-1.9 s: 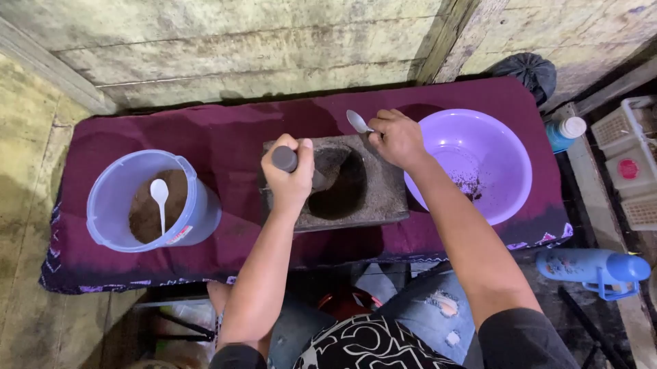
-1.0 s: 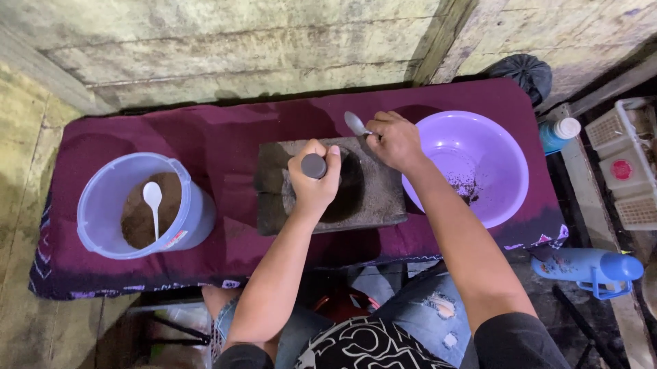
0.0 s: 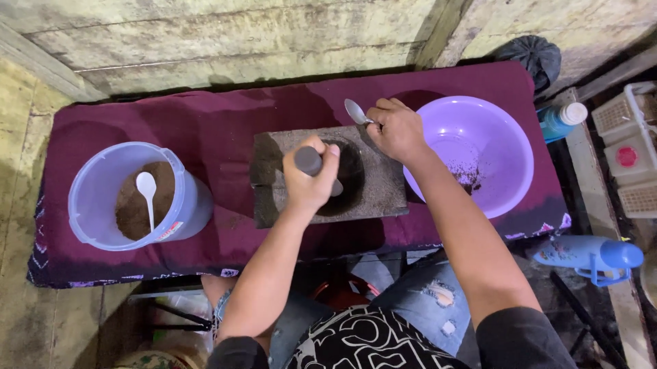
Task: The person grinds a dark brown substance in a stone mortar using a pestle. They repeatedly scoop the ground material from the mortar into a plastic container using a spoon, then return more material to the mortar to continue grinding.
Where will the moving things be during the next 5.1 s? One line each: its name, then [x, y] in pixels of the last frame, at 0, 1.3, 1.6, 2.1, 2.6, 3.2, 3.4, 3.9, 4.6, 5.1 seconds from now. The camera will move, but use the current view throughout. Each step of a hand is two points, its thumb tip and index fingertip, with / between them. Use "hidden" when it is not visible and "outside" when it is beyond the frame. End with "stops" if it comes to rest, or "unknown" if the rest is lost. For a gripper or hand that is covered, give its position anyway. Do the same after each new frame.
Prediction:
dark grey pestle: [319, 172] [285, 175] [309, 164] [329, 161] [326, 144] [306, 156] [301, 159] [301, 177] [321, 153] [321, 147]
left hand: [333, 147]/[325, 168] [294, 142]/[283, 176] [318, 134]/[314, 157] [347, 139]/[340, 161] [342, 123]/[336, 142] [319, 129]/[311, 151] [310, 123]/[305, 141] [310, 144]/[306, 183] [327, 123]/[325, 148] [332, 117]/[327, 140]

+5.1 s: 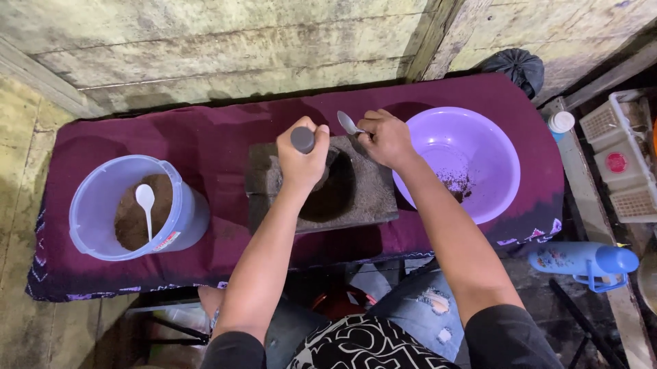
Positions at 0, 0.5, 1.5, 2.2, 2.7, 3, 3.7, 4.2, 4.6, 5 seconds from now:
dark grey pestle: [310, 156] [316, 160] [319, 176] [301, 179] [285, 168] [310, 141] [306, 131] [298, 136] [293, 127] [293, 127]
left hand: [320, 127]/[316, 149] [331, 136]/[325, 157] [340, 157]/[332, 179] [311, 154]/[305, 178] [290, 137]/[289, 157] [320, 90]/[318, 110] [318, 97]/[292, 75] [288, 106]/[274, 95] [250, 144]/[253, 146] [238, 175]/[240, 162]
right hand: [359, 132]/[366, 138] [358, 133]/[366, 138] [359, 132]/[363, 136] [360, 131]/[362, 135] [360, 132]/[363, 135] [364, 130]/[363, 132] [365, 129]/[362, 130] [366, 130]/[361, 130] [366, 131]/[360, 130] [372, 141]/[367, 134]

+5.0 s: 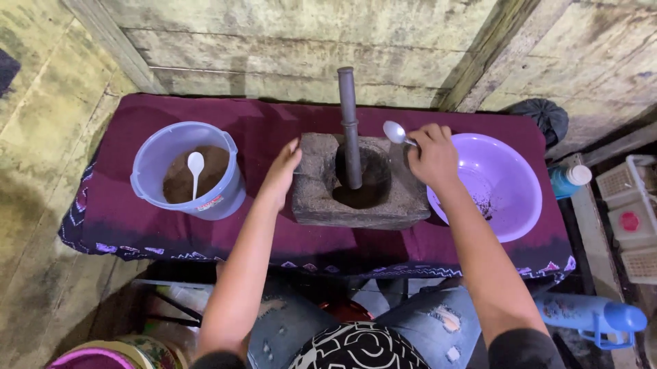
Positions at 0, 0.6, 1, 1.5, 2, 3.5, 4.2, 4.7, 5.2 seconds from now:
metal spoon: [404, 138] [351, 190] [228, 137] [259, 139] [273, 153] [274, 148] [252, 169] [236, 184] [229, 185]
blue plastic bucket: [188, 168] [188, 168] [190, 170] [228, 175] [245, 185] [236, 184] [226, 186] stops
white plastic spoon: [195, 171] [195, 171] [195, 171] [195, 171] [195, 171] [217, 173] [199, 176] stops
left hand: [298, 150]/[298, 143] [160, 253]/[188, 279] [125, 171]/[118, 172] [166, 183]/[166, 178] [204, 189]/[193, 176] [199, 186]/[197, 184] [190, 164]/[190, 166] [181, 163]/[185, 169] [182, 165]/[185, 172]
right hand: [415, 147]/[412, 140] [363, 197]/[358, 192] [231, 144]/[233, 131] [264, 149]/[265, 140] [285, 159]/[281, 152] [297, 148]/[292, 146] [262, 156]/[262, 165] [249, 175]/[251, 183] [275, 178]/[280, 188]

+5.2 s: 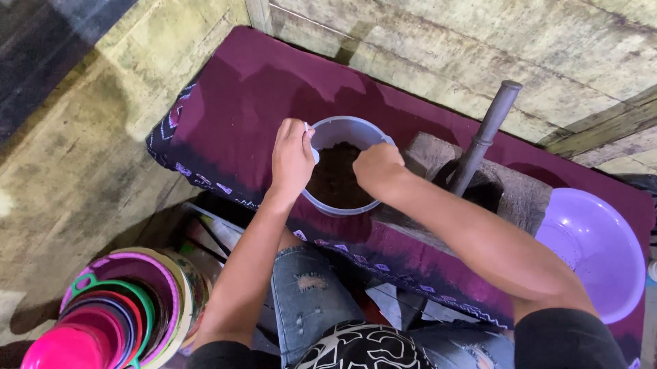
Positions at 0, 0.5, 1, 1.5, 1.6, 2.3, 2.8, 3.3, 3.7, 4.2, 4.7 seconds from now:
metal spoon: [338, 164] [331, 162] [324, 160] [350, 190] [362, 198] [365, 174] [358, 154] [344, 156] [335, 157] [346, 172] [349, 151]
right hand: [378, 171]/[379, 182] [377, 164]/[378, 174] [341, 163]/[334, 168] [363, 178]/[365, 188] [374, 179]/[382, 190] [377, 169]/[386, 169] [386, 141]/[388, 153] [378, 171]/[382, 184] [356, 151]/[351, 156] [359, 144]/[357, 154] [368, 146]/[362, 148]

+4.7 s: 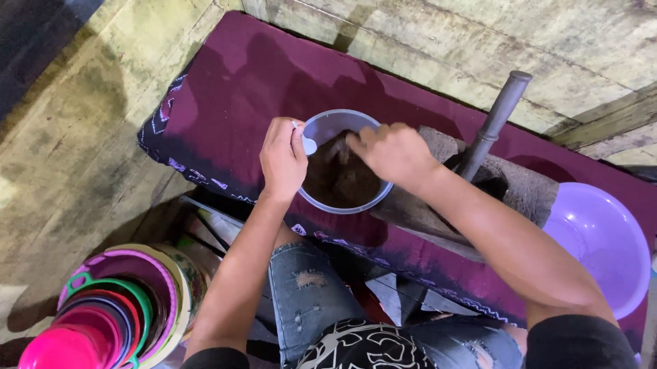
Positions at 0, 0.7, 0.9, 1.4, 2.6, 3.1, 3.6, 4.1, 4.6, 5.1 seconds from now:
metal spoon: [346, 147] [364, 152] [358, 169] [357, 175] [498, 173] [497, 183] [429, 154] [376, 166] [364, 174] [362, 138]
left hand: [297, 125]/[302, 132] [299, 125]/[305, 131] [300, 126]/[304, 127] [303, 132]/[298, 124] [436, 143]/[467, 140] [460, 167]/[474, 159] [355, 132]/[370, 118] [320, 143]/[335, 135] [321, 142]/[335, 131] [297, 131]/[329, 122]
right hand: [366, 142]/[359, 143] [389, 148]/[389, 159] [375, 165]/[374, 173] [373, 165]/[377, 174] [538, 177]/[535, 179] [537, 207]/[523, 191] [467, 161]/[451, 154] [392, 161]/[391, 168] [381, 160]/[380, 172] [393, 113]/[379, 130]

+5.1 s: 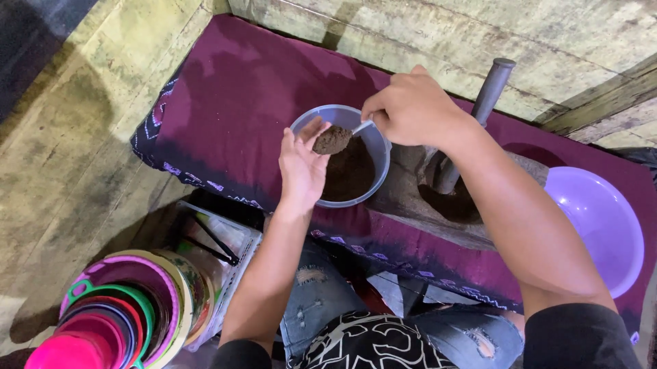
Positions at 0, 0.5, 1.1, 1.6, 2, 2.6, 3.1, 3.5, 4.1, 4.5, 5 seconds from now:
metal spoon: [351, 133] [412, 136] [495, 173] [493, 186] [497, 187] [478, 151] [328, 148] [354, 140] [355, 166] [356, 134] [361, 125]
left hand: [287, 129]/[318, 119] [331, 123]/[374, 116] [464, 174]/[468, 168] [449, 170]/[451, 168] [447, 167]/[452, 168] [406, 136]/[422, 138] [304, 135]/[315, 130] [307, 137]/[317, 136] [308, 137]/[316, 137] [300, 122]/[307, 106] [300, 131]/[340, 117]
right hand: [379, 108]/[367, 125] [450, 119]/[429, 131] [520, 193]/[515, 191] [517, 186]/[512, 188] [525, 189]/[517, 194] [517, 167]/[504, 158] [352, 149]/[341, 151] [374, 137]/[373, 144] [363, 157]/[366, 164] [379, 114]/[373, 124] [390, 101]/[378, 118]

